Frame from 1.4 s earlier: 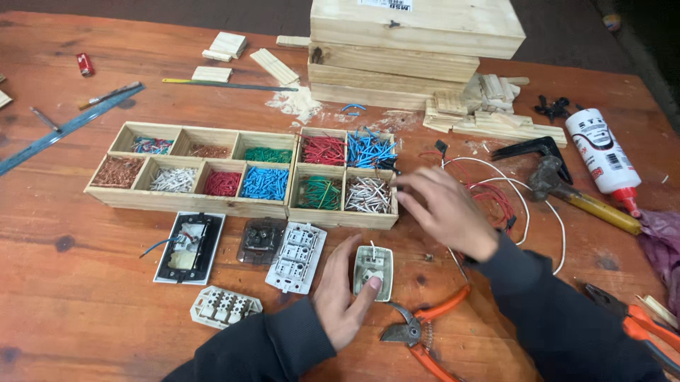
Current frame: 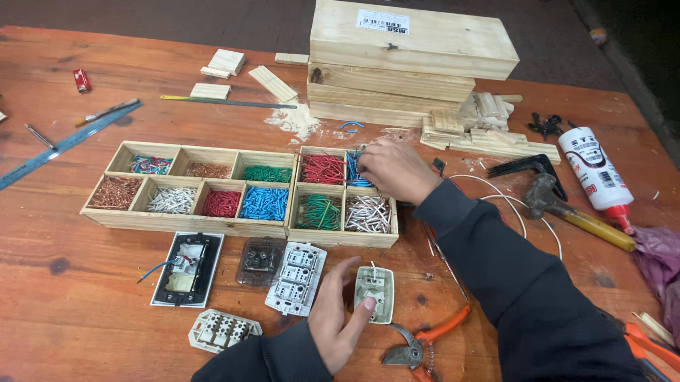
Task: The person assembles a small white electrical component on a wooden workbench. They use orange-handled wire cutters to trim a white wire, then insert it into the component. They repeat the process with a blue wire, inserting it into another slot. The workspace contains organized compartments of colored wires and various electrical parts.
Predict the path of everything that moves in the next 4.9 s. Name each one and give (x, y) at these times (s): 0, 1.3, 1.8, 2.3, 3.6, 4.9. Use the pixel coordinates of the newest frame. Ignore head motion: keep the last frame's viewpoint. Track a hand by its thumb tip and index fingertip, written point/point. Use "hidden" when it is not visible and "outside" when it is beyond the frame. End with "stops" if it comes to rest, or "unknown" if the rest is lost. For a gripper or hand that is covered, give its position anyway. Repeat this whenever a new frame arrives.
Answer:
short blue wire: hidden (395, 305) (395, 314) (395, 315) (393, 322) (394, 323)
left hand: (368, 298)/(357, 260) (378, 309)/(382, 310) (384, 315)/(382, 312) (385, 317)/(383, 319) (386, 319)/(384, 317) (387, 322)/(387, 322)
right hand: (362, 174)/(365, 174) (415, 309)/(413, 302) (406, 318)/(402, 312) (404, 323)/(401, 312) (400, 323)/(399, 321) (401, 320)/(400, 320)

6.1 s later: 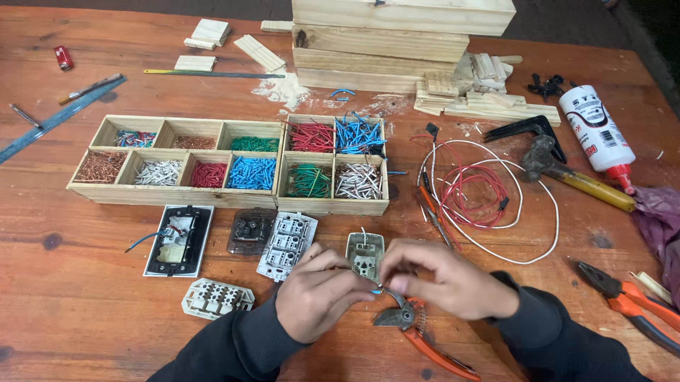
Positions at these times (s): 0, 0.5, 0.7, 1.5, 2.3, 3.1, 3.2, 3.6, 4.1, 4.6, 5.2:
short blue wire: (377, 291) (371, 284) (363, 297) (333, 346) (376, 245) (372, 243) (371, 244) (368, 245) stops
left hand: (372, 291)/(369, 290) (369, 286)/(370, 273) (367, 282)/(370, 264) (335, 257)/(344, 228) (373, 294)/(362, 232) (374, 296)/(362, 237) (374, 296)/(361, 236) (374, 296)/(361, 235) (372, 298)/(360, 235) (372, 299)/(362, 236) (374, 296)/(356, 232)
right hand: (390, 283)/(382, 283) (381, 295)/(381, 291) (373, 282)/(380, 279) (339, 340)/(348, 336) (383, 239)/(380, 238) (378, 234)/(375, 237) (377, 235)/(375, 236) (374, 240)/(374, 237) (375, 244)/(373, 239) (372, 251)/(376, 247) (369, 257)/(373, 265)

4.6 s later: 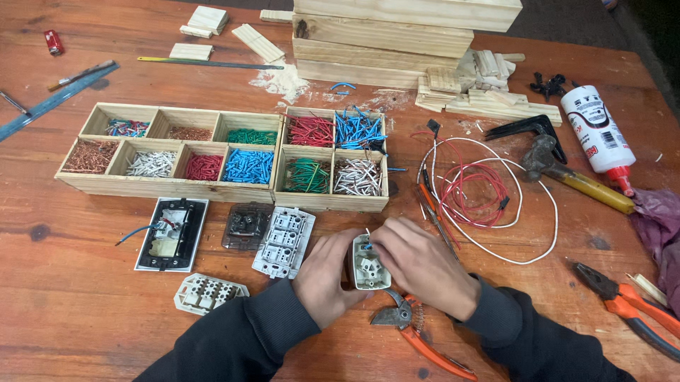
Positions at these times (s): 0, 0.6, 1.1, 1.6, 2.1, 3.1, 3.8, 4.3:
short blue wire: (368, 247) (365, 244) (363, 242) (362, 234) hidden hidden (370, 239) (362, 234)
right hand: (372, 248)/(376, 244) (369, 254)/(373, 262) (367, 244)/(358, 222) (363, 240)/(367, 235) (359, 238)/(354, 242) (359, 228)/(363, 243) (363, 223)/(371, 218) (385, 287)/(382, 227)

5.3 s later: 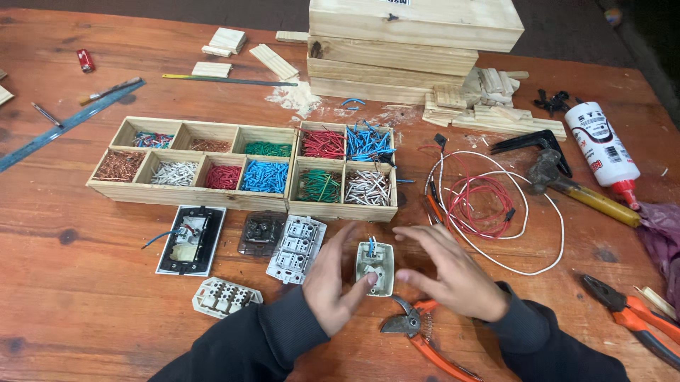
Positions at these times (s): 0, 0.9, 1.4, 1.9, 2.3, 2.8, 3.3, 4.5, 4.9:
left hand: (373, 275)/(352, 225) (347, 266)/(334, 229) (346, 271)/(332, 233) (350, 275)/(341, 240) (349, 275)/(344, 242) (353, 278)/(346, 244) (351, 276)/(346, 244) (361, 282)/(354, 248) (359, 282)/(353, 247)
right hand: (398, 276)/(395, 232) (322, 184)/(324, 181) (320, 174)/(327, 170) (327, 206)/(324, 184) (322, 186)/(318, 166) (322, 204)/(329, 177) (320, 184)/(320, 169) (324, 199)/(327, 191) (319, 204)/(320, 194)

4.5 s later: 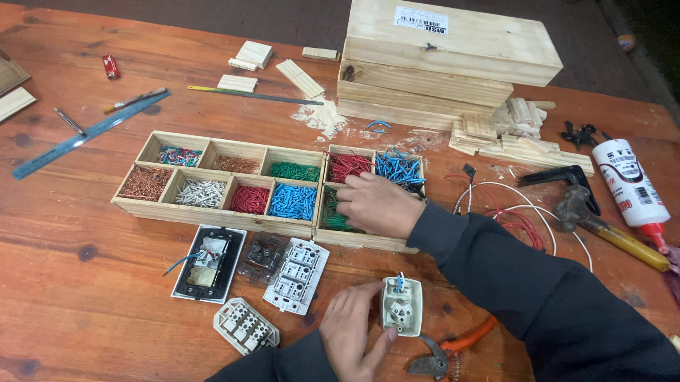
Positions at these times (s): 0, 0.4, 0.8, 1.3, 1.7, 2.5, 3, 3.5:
short green wire: hidden (338, 223) (344, 212) (343, 204) (347, 203) stops
left hand: (396, 324)/(386, 284) (395, 325)/(385, 282) (395, 327)/(386, 284) (396, 327)/(385, 284) (381, 309)/(372, 271) (376, 296)/(367, 258) (376, 299)/(368, 262) (378, 300)/(370, 263)
right hand: (349, 224)/(353, 216) (344, 228)/(345, 219) (348, 216)/(350, 209) (349, 215)/(360, 218) (352, 211)/(360, 216) (352, 207)/(350, 213) stops

